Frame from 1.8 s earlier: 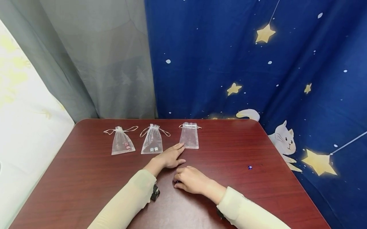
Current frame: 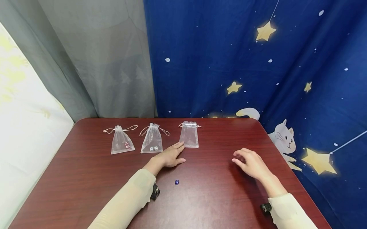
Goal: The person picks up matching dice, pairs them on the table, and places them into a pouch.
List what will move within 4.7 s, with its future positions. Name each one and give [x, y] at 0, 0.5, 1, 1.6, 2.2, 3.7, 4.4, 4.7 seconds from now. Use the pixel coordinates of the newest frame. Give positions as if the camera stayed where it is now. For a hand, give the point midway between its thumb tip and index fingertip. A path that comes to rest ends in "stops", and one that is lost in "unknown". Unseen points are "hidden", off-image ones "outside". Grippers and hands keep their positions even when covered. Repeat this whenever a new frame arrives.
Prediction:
blue die: hidden hidden [252, 166] [254, 166] [254, 165] [209, 162] [185, 183] [185, 183]
right hand: [230, 159] [240, 164] [243, 167] [246, 168] [247, 168] [204, 165] [182, 186] [179, 186]

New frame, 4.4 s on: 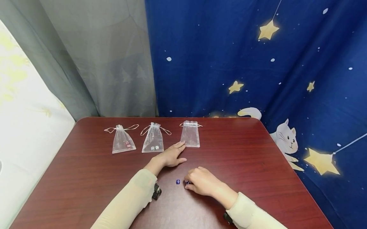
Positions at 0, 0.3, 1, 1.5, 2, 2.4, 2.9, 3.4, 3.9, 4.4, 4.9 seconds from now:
sheer white drawstring pouch: [190, 134] [190, 134] [190, 134] [190, 134] [189, 133] [190, 133] [195, 132] [192, 139] [187, 143] [186, 149] [184, 149]
left hand: [183, 153] [183, 153] [183, 148] [179, 133] [178, 135] [178, 137] [182, 136] [178, 143] [171, 134] [172, 142] [170, 142]
right hand: [183, 186] [181, 186] [187, 168] [192, 146] [191, 140] [194, 138] [200, 130] [198, 132] [193, 136] [189, 139] [186, 142]

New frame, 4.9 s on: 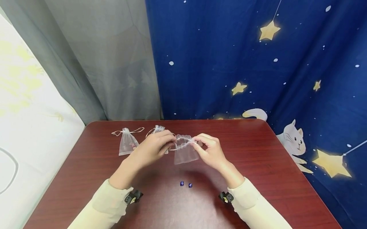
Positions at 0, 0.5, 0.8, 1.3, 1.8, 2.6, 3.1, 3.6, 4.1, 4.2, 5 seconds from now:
blue die: [182, 184] [182, 184] [182, 184] [182, 184] [182, 184] [181, 183] [181, 181] [182, 167] [183, 151] [182, 147] [176, 158]
sheer white drawstring pouch: [185, 150] [183, 152] [177, 148] [173, 144] [174, 146] [174, 150] [173, 150] [172, 151] stops
left hand: [172, 143] [169, 146] [166, 141] [161, 139] [162, 141] [162, 144] [161, 144] [160, 144] [160, 146] [161, 146] [165, 148]
right hand: [188, 144] [185, 145] [184, 147] [182, 158] [177, 175] [177, 185] [177, 182] [178, 169] [178, 153] [177, 150] [172, 145]

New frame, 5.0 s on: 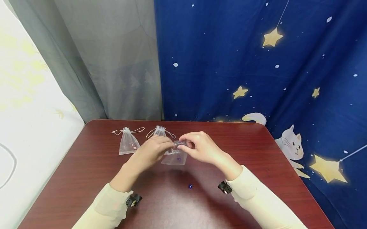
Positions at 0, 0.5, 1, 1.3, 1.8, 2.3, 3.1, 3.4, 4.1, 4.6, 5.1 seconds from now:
blue die: [178, 159] [177, 164] [178, 165] stops
blue die: [190, 186] [190, 186] [190, 186] [190, 186] [190, 186] [190, 186] [191, 186] [190, 186] [197, 160] [194, 144] [186, 144]
right hand: [176, 146] [181, 146] [191, 151] [192, 156] [190, 167] [187, 179] [184, 189] [185, 189] [192, 163] [188, 147] [181, 147]

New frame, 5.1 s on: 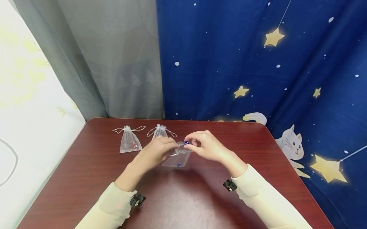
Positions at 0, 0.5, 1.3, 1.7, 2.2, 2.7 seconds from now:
blue die: [179, 165] [177, 165] [180, 164] [184, 163] [189, 156] [187, 153]
blue die: [187, 143] [173, 165] [176, 164] [181, 164] [186, 157] [184, 154]
sheer white drawstring pouch: [177, 156] [175, 155] [178, 152] [179, 151] [183, 147] [183, 145]
left hand: [172, 149] [172, 148] [169, 143] [169, 142] [165, 134] [161, 132]
right hand: [182, 146] [184, 146] [189, 147] [191, 142] [199, 137] [207, 137]

